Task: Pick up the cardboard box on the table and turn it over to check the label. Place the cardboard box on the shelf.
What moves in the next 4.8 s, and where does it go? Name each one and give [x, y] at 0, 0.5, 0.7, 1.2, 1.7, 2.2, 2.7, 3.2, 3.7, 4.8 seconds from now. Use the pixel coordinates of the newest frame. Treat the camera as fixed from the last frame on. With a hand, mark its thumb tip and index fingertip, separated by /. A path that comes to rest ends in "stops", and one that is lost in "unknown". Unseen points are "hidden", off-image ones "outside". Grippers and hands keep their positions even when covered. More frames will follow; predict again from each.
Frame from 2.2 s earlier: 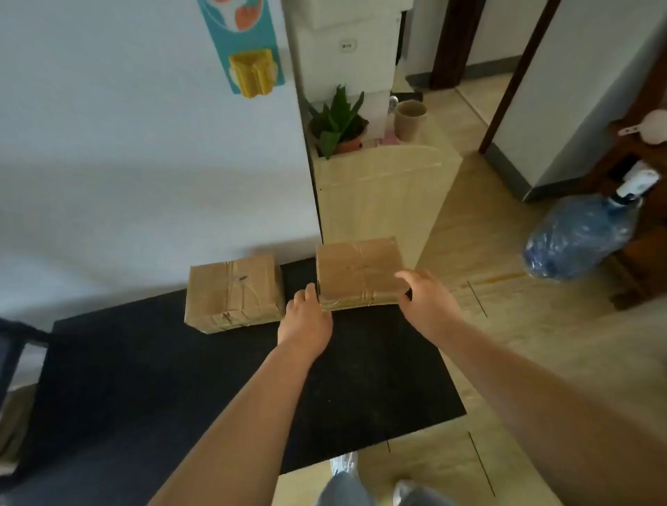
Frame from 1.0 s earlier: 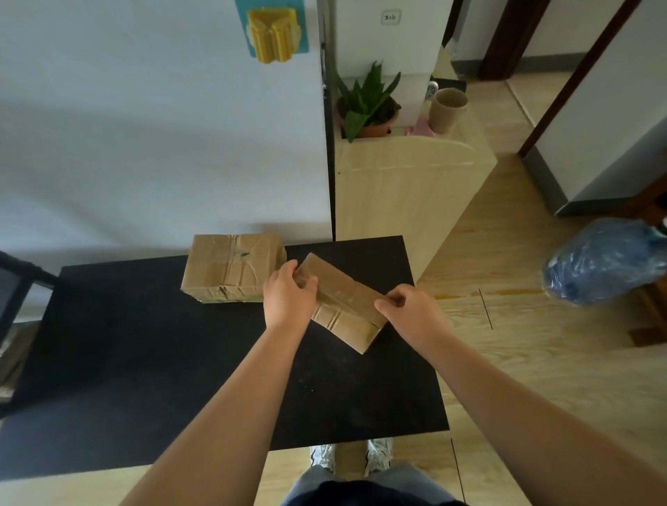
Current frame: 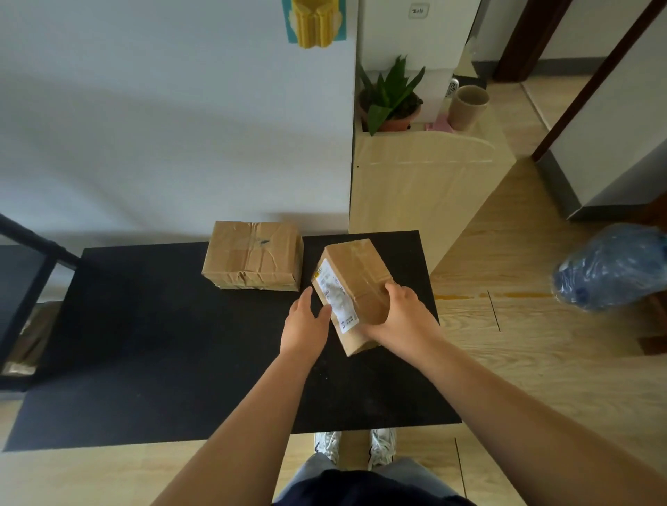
brown cardboard box with shipping label: [352, 293] [369, 308] [369, 308] [368, 277] [374, 223] [389, 219] [390, 216] [365, 242] [272, 308] outside
left hand: [326, 301]/[304, 282] [348, 323]/[329, 300] [348, 320]/[331, 305] [348, 292]/[339, 289] [338, 238]/[324, 212] [336, 247]/[320, 195] [341, 247]/[325, 196] [317, 250]/[317, 231] [236, 340]/[211, 307] outside
right hand: [354, 325]/[387, 282] [388, 339]/[393, 320] [387, 322]/[396, 314] [386, 292]/[400, 277] [424, 262]/[419, 232] [439, 259]/[433, 191] [435, 257]/[439, 189] [410, 257]/[397, 224] [318, 311]/[302, 267] outside

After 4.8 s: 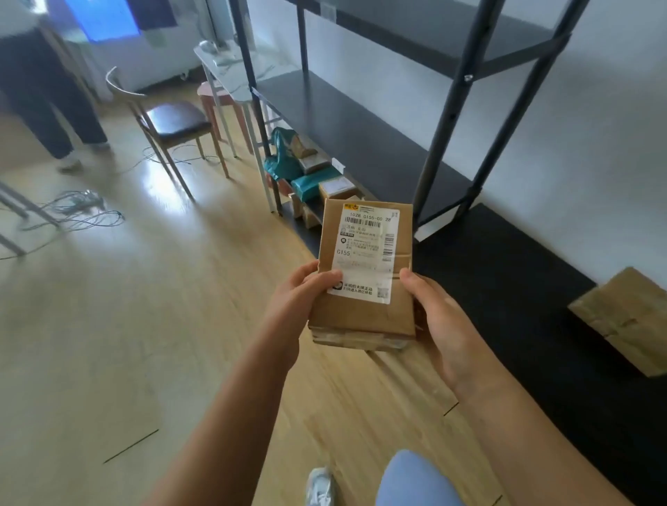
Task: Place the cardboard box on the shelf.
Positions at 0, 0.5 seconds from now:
brown cardboard box with shipping label: [364, 272] [324, 198]
left hand: [339, 276]/[338, 269] [304, 211]/[296, 202]
right hand: [401, 271]/[391, 271] [349, 202]/[349, 197]

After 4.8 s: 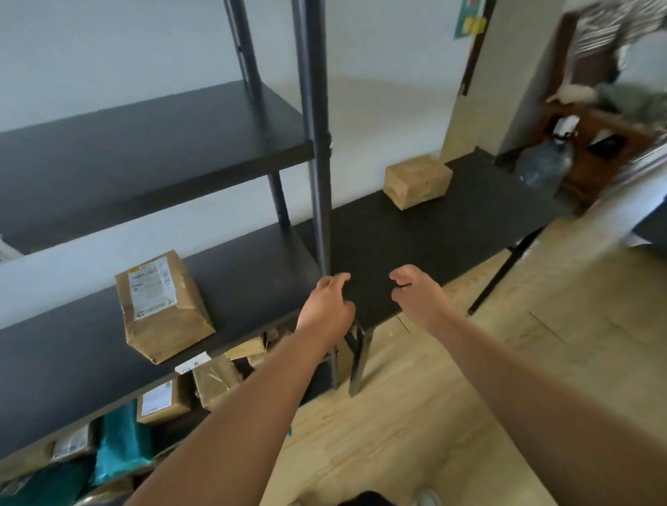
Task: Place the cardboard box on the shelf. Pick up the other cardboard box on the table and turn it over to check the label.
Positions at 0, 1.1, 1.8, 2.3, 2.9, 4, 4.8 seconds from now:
brown cardboard box with shipping label: [418, 182] [418, 182] [411, 188] [412, 189] [420, 199] [413, 208] [416, 214]
left hand: [350, 298]/[349, 267] [429, 189]/[420, 173] [418, 185]/[398, 181] [426, 181]/[414, 183] [423, 182]/[404, 179] [418, 194]/[394, 195] [431, 206]/[417, 199]
right hand: [395, 287]/[391, 271] [481, 181]/[482, 174] [455, 165]/[452, 155] [454, 170]/[448, 164] [456, 167]/[452, 154] [449, 196]/[441, 173] [451, 190]/[445, 192]

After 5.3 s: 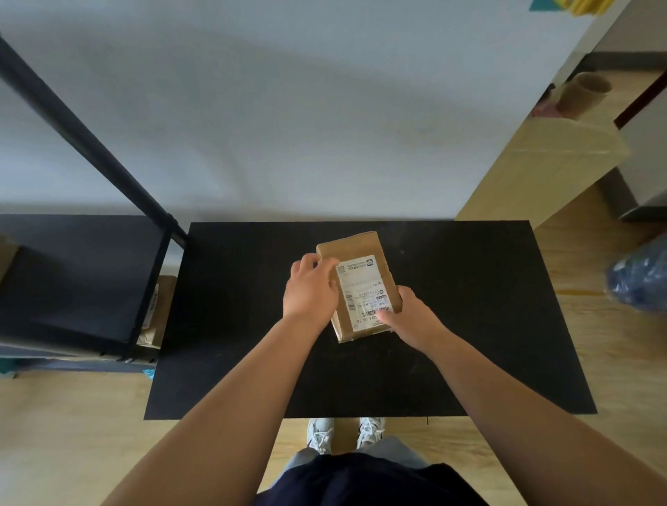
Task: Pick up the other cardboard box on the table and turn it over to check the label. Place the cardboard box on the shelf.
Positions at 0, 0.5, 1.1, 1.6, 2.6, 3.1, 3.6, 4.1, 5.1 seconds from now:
brown cardboard box with shipping label: [360, 286] [366, 300] [372, 304] [362, 307] [360, 194] [364, 195] [355, 210] [335, 252] outside
left hand: [330, 277]/[335, 254] [332, 286]/[343, 250] [344, 302]/[319, 290] [347, 313]/[324, 306] [324, 205]/[300, 179] [311, 227]/[295, 175] [310, 201]/[299, 192] [295, 244]/[294, 223] outside
right hand: [379, 312]/[392, 289] [397, 292]/[399, 253] [379, 316]/[407, 296] [379, 315]/[396, 301] [406, 223]/[418, 152] [416, 250]/[432, 145] [402, 243]/[418, 172] [379, 284]/[400, 217] outside

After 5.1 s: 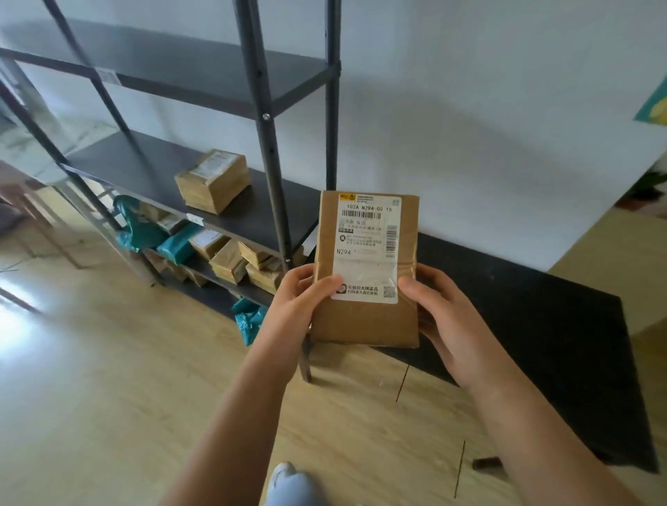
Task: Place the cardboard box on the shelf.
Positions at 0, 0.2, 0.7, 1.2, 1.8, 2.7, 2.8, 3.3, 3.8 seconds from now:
brown cardboard box with shipping label: [367, 268] [318, 266] [73, 246] outside outside outside [82, 4] [102, 11] [73, 2]
left hand: [341, 277]/[325, 268] [291, 281]/[283, 267] [57, 276]/[71, 246] outside outside/[10, 29] outside/[96, 11] outside/[107, 18] outside/[118, 22] [52, 21]/[66, 12]
right hand: [401, 281]/[398, 264] [350, 279]/[354, 259] [96, 256]/[136, 240] outside/[51, 160] outside/[54, 21] outside/[87, 2] outside/[117, 11] outside/[149, 19] [105, 9]/[138, 20]

